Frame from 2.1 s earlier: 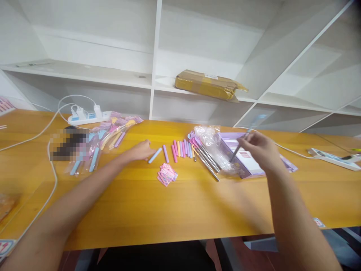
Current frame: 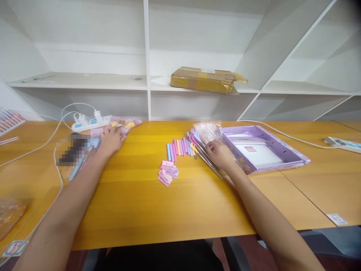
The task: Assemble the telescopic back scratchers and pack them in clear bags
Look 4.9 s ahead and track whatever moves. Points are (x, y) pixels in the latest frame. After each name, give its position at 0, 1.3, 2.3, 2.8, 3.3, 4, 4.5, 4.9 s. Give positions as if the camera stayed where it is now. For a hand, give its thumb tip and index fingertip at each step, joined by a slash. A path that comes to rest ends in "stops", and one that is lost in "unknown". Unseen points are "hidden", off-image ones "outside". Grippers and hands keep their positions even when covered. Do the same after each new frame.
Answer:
pink back scratcher: (110, 138) (164, 162) (160, 161) (181, 151) (179, 146) (175, 130) (175, 135) (190, 164)
pink handle grip: hidden hidden hidden (162, 162) (158, 153) (159, 142) (159, 146) (168, 160)
clear plastic bag: (110, 138) (164, 162) (164, 161) (215, 129) (332, 63) (230, 111) (221, 121) (207, 135)
pink header card: hidden (179, 157) (175, 157) (171, 170) hidden hidden hidden hidden
left hand: (125, 136)/(122, 128) (180, 171)/(181, 156) (177, 166)/(171, 162) (164, 168)/(162, 170) (157, 156)/(150, 163) (158, 143)/(159, 152) (160, 151)/(161, 153) (167, 162)/(162, 166)
right hand: (208, 146)/(207, 149) (185, 157)/(186, 149) (176, 159)/(175, 157) (216, 133)/(215, 136) (299, 86)/(283, 94) (238, 115)/(237, 118) unknown

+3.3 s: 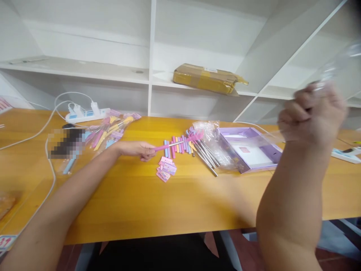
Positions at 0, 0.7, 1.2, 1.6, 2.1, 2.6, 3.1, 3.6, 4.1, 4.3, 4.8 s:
pink back scratcher: (180, 142) (177, 127) (176, 132) (189, 161) (192, 169) (243, 132) (206, 152) (204, 151) (204, 152) (204, 152) hidden
pink handle grip: (159, 149) (160, 138) (159, 142) (167, 156) (168, 157) (157, 148) (163, 149) (165, 146) stops
yellow back scratcher: hidden hidden hidden hidden hidden hidden hidden (105, 130) (106, 129) (113, 121) (159, 142)
yellow handle grip: hidden hidden hidden hidden hidden hidden hidden (98, 142) (109, 141) (114, 141) (130, 139)
clear plastic bag: (330, 72) (231, 111) (223, 120) (211, 133) stops
clear plastic bag: hidden hidden hidden hidden hidden hidden hidden (104, 133) (106, 129) (113, 121) (159, 142)
left hand: (158, 152)/(149, 158) (159, 139)/(159, 148) (160, 147)/(161, 149) (166, 158)/(160, 162) (164, 154)/(161, 158) unknown
right hand: (298, 91)/(283, 98) (238, 115)/(237, 119) unknown

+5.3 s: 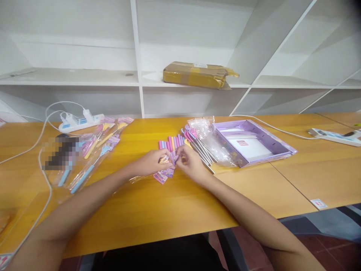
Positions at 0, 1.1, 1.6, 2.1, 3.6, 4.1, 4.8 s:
yellow back scratcher: (152, 166) (147, 164) (162, 161) (157, 158) (180, 163) (183, 166) (216, 132)
yellow handle grip: (136, 177) (134, 181) (147, 174) (146, 176) (164, 163) (166, 164) (157, 147)
clear plastic bag: (149, 168) (142, 170) (239, 107) (211, 133) (213, 141) stops
pink header card: (173, 158) (172, 141) (168, 171) (168, 171) hidden hidden hidden
left hand: (173, 164)/(169, 162) (168, 153)/(164, 150) (169, 167)/(164, 171) (169, 158)/(171, 162) (165, 167)/(164, 167) (166, 168)/(164, 172) (149, 143)/(147, 137)
right hand: (178, 158)/(177, 157) (171, 160)/(173, 154) (225, 113)/(219, 115) (214, 116)/(221, 121) unknown

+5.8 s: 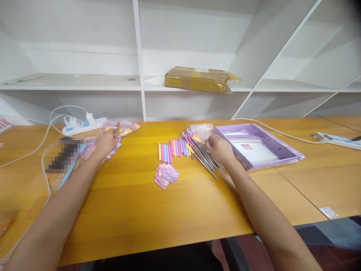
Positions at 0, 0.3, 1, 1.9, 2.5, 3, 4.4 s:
yellow back scratcher: (113, 139) (124, 134) (154, 173) (148, 161) (167, 167) (161, 152) (187, 166)
yellow handle grip: hidden hidden (135, 187) (133, 179) (141, 183) (142, 173) (161, 170)
clear plastic bag: (113, 139) (123, 134) (149, 177) (145, 166) (251, 112) hidden (211, 146)
pink header card: hidden (142, 115) (184, 158) (174, 173) (169, 178) (169, 178) hidden
left hand: (118, 138)/(117, 132) (126, 136)/(129, 133) (175, 168)/(176, 161) (166, 154)/(163, 153) (173, 175)/(167, 179) (166, 154)/(168, 157) (171, 173)/(169, 174)
right hand: (206, 141)/(208, 145) (209, 137)/(210, 142) (178, 163)/(182, 150) (177, 162)/(178, 161) (232, 121)/(235, 127) unknown

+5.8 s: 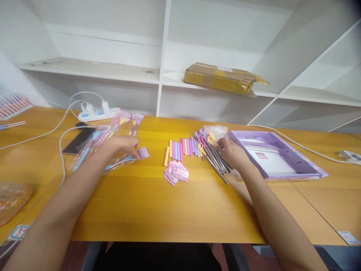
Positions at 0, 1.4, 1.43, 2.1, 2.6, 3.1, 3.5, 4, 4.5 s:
yellow back scratcher: (220, 151) (229, 154) (229, 154) (229, 154) hidden hidden hidden hidden hidden
blue back scratcher: (116, 164) (171, 154) (170, 154) (162, 152) (171, 163) (174, 155) (173, 149) (173, 148) (170, 147)
blue handle grip: hidden hidden hidden hidden (155, 172) (151, 164) (152, 161) stops
clear plastic bag: (117, 163) (169, 154) (169, 154) (161, 152) (206, 139) outside (242, 147) (232, 148) (232, 148)
pink header card: (143, 153) (180, 150) (179, 150) (186, 167) (187, 176) stops
left hand: (138, 159)/(135, 150) (183, 147)/(167, 161) (184, 148)/(167, 161) (177, 149)/(169, 148) (176, 171)/(172, 171) (173, 162)/(169, 165) (174, 152)/(172, 158) stops
right hand: (218, 146)/(218, 144) (189, 177)/(173, 170) (189, 171)/(176, 163) (185, 161)/(189, 163) (218, 129)/(213, 134) (352, 75)/(344, 82) (235, 129)/(238, 126) (218, 158)/(222, 161) (211, 147)/(214, 148)

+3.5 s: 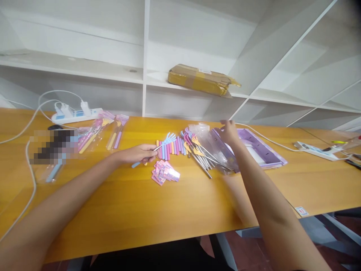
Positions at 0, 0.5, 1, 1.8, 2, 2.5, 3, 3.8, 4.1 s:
blue back scratcher: (156, 149) (157, 149) (156, 147) (185, 166) (184, 173) (182, 171) (187, 163) (204, 154) (203, 154)
blue handle grip: (137, 163) (138, 163) (137, 162) (165, 165) (161, 169) (160, 162) (146, 149) (151, 151) (151, 152)
clear plastic bag: (221, 143) (213, 145) stops
left hand: (159, 152)/(158, 158) (160, 151)/(158, 158) (160, 150)/(157, 156) (168, 171)/(167, 170) (163, 172)/(164, 172) (157, 160)/(156, 165) (146, 146)/(145, 152) (153, 155)/(146, 147) (128, 137)/(124, 131)
right hand: (215, 128)/(218, 124) (202, 155)/(206, 158) (195, 145)/(198, 146) (173, 162)/(180, 173) (169, 168)/(174, 180) (171, 165)/(181, 177) (181, 159)/(190, 174) (202, 153)/(202, 152) (199, 151)/(200, 152)

